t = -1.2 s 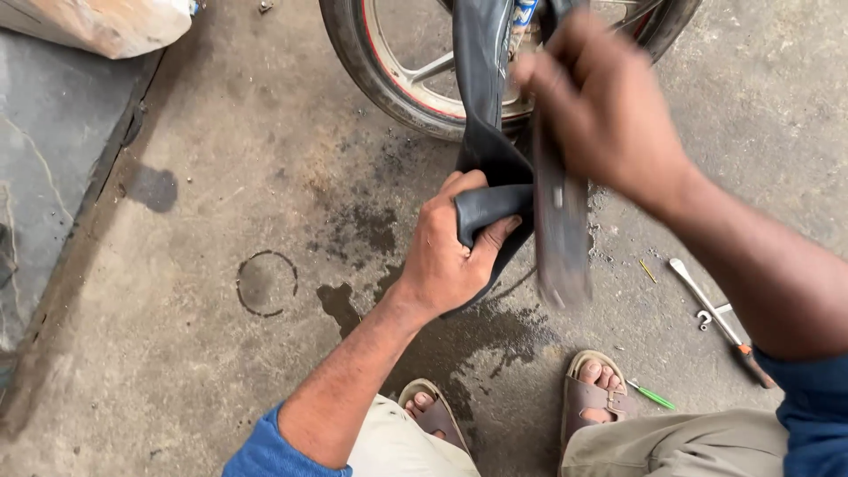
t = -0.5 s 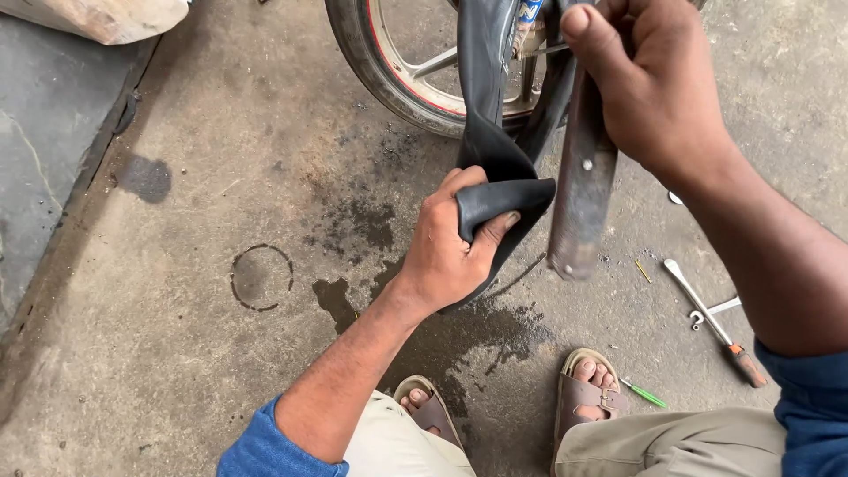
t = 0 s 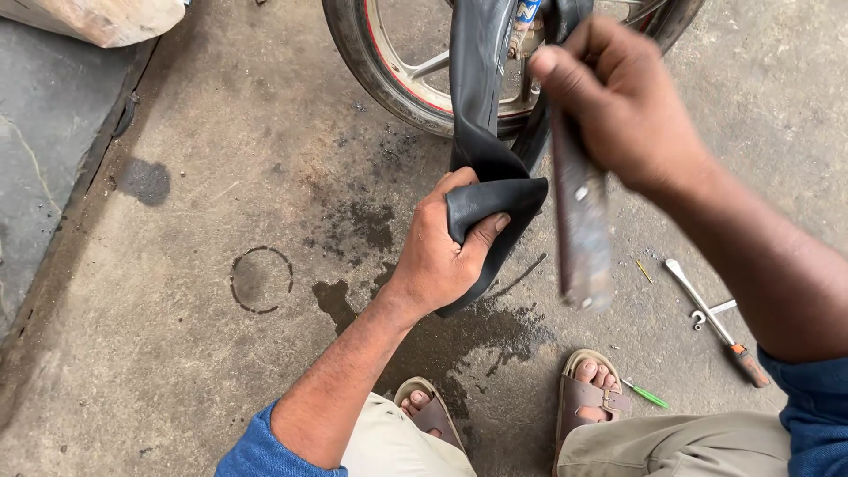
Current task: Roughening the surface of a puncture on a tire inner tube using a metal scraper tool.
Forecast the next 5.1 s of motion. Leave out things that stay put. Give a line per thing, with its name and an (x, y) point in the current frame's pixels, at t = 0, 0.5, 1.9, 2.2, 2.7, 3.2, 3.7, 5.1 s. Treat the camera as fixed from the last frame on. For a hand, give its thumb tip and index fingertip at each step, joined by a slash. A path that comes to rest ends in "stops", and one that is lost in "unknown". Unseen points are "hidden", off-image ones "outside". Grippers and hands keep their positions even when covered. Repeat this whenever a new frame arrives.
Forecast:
black rubber inner tube: (490, 162) (503, 168) (448, 143) (450, 143) (455, 143) (462, 146) (475, 155) (481, 167)
long flat metal scraper: (579, 179) (593, 173) (570, 269) (563, 271) (568, 275) (567, 271) (614, 260) (587, 262)
left hand: (505, 218)/(493, 195) (517, 223)/(504, 209) (457, 216)/(395, 119) (439, 190)/(402, 127) (431, 217)/(413, 120) (447, 239)/(425, 122) (468, 248)/(478, 192) (499, 237)/(502, 167)
right hand: (536, 67)/(561, 87) (563, 48)/(586, 78) (499, 182)/(484, 194) (492, 185)/(485, 203) (492, 197)/(485, 216) (481, 209)/(497, 235) (493, 211)/(524, 236) (487, 212)/(496, 224)

